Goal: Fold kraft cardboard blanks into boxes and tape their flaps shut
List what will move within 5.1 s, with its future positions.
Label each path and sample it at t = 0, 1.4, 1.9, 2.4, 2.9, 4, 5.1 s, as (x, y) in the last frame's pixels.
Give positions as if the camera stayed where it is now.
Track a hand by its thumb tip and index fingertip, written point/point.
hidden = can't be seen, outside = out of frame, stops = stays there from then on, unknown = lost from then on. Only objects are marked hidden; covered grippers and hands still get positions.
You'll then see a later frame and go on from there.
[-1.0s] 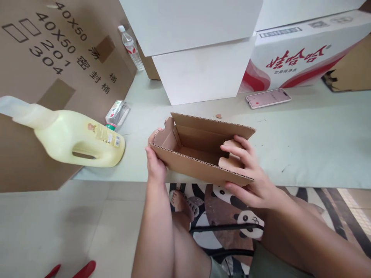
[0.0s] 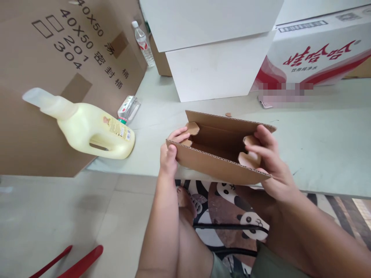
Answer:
small kraft cardboard box: (219, 149) (221, 127) (238, 132) (215, 142) (211, 143) (209, 142) (210, 133)
white utility knife: hidden hidden hidden (239, 139) (251, 130) (227, 164) (246, 128)
left hand: (169, 144)/(185, 138) (179, 132)/(190, 138) (204, 144)/(203, 160) (191, 140)/(190, 129) (192, 141)/(190, 129) (192, 140)/(193, 130) (169, 132)/(176, 135)
right hand: (252, 168)/(243, 152) (241, 165)/(241, 135) (250, 160)/(242, 149) (240, 147)/(237, 139) (245, 141)/(243, 130) (223, 164)/(215, 157) (236, 152)/(230, 144)

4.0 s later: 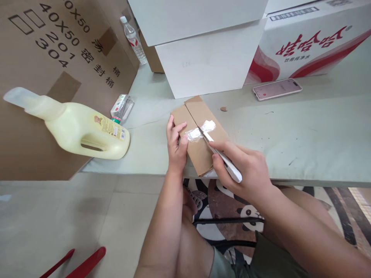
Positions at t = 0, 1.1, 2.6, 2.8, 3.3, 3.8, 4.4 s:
small kraft cardboard box: (200, 134) (198, 128) (191, 138) (185, 135) (253, 123) (294, 97) (364, 51)
white utility knife: (221, 157) (241, 125) stops
left hand: (185, 135)/(187, 125) (162, 129)/(170, 132) (152, 133)/(160, 135) (149, 130)/(158, 132) (139, 133)/(156, 132) (149, 133)/(162, 131) (130, 142)/(141, 140)
right hand: (216, 156)/(209, 150) (231, 146)/(226, 138) (240, 134)/(240, 129) (244, 131)/(246, 121) (315, 147)/(313, 151) unknown

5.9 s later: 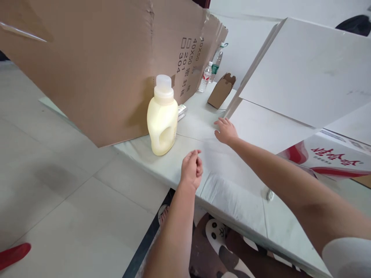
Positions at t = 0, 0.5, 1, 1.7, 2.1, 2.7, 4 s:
small kraft cardboard box: (221, 91) (219, 90) (216, 85) (276, 199) (274, 196) (252, 183) (264, 159)
left hand: (199, 151)/(199, 153) (210, 164)/(212, 161) (215, 147)/(217, 148) (229, 157)/(225, 147) (250, 162)/(243, 153) (229, 168)/(225, 168) (242, 163)/(241, 176)
right hand: (217, 132)/(213, 124) (216, 93)/(219, 89) (212, 93)/(211, 94) (339, 236)/(347, 233) (312, 202)/(315, 196) (283, 187)/(288, 179) (306, 211)/(301, 183)

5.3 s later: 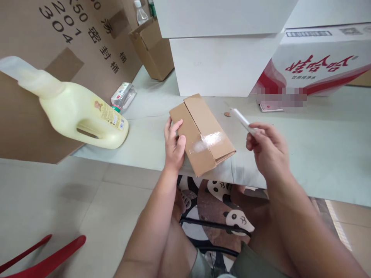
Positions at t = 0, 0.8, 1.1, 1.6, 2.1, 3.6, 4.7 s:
small kraft cardboard box: (202, 134) (202, 134) (206, 133) (208, 134) (221, 126) (208, 137) outside
white utility knife: (244, 123) (247, 162) (243, 167) (290, 144) (238, 133) stops
left hand: (182, 136)/(182, 122) (186, 135)/(186, 121) (186, 134)/(186, 121) (180, 132)/(178, 119) (170, 126)/(178, 128) (158, 130)/(163, 130) (153, 130)/(165, 134)
right hand: (254, 132)/(247, 128) (239, 162)/(229, 158) (238, 165)/(229, 165) (281, 149)/(274, 138) (233, 152)/(227, 144) (246, 136)/(250, 129) outside

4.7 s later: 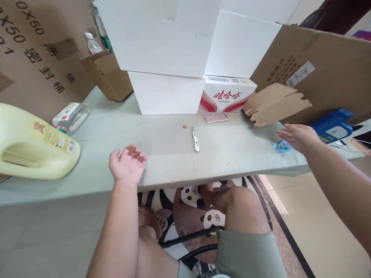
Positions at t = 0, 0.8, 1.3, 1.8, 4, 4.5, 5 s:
small kraft cardboard box: (275, 104) (260, 106) stops
small kraft cardboard box: (108, 76) (108, 76) (108, 76) (116, 81) (174, 155) stops
left hand: (119, 147)/(132, 148) (82, 161)/(93, 160) (72, 166)/(78, 164) (70, 164)/(78, 162) (153, 156)/(146, 143) (141, 154)/(148, 152) (136, 150)/(146, 153)
right hand: (275, 123)/(281, 127) (167, 136)/(160, 133) (107, 103)/(98, 97) (103, 84)/(105, 81) (197, 150)/(199, 127) (216, 149)/(197, 147) (197, 149)/(196, 144)

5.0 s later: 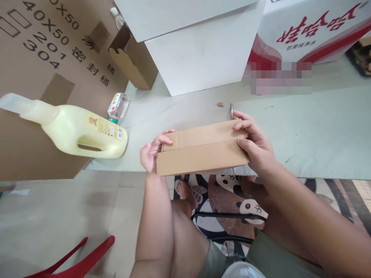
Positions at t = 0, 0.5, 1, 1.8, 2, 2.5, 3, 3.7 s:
small kraft cardboard box: (203, 148) (186, 130) (194, 107) (201, 129) (198, 132) (198, 134) (199, 131) (200, 131)
white utility knife: (232, 111) (232, 111) (232, 111) (232, 111) (238, 119) (249, 123) (263, 165) (247, 163)
left hand: (154, 144)/(168, 145) (147, 137)/(148, 137) (172, 136)/(182, 135) (184, 135)/(187, 125) (181, 137)/(186, 126) (180, 138)/(185, 127) (185, 139)/(190, 126) (184, 140)/(190, 127)
right hand: (235, 140)/(233, 133) (238, 125)/(224, 122) (231, 145)/(227, 113) (221, 155)/(209, 141) (235, 130)/(231, 122) (247, 135)/(239, 126) (253, 166)/(239, 157) (238, 163)/(226, 161)

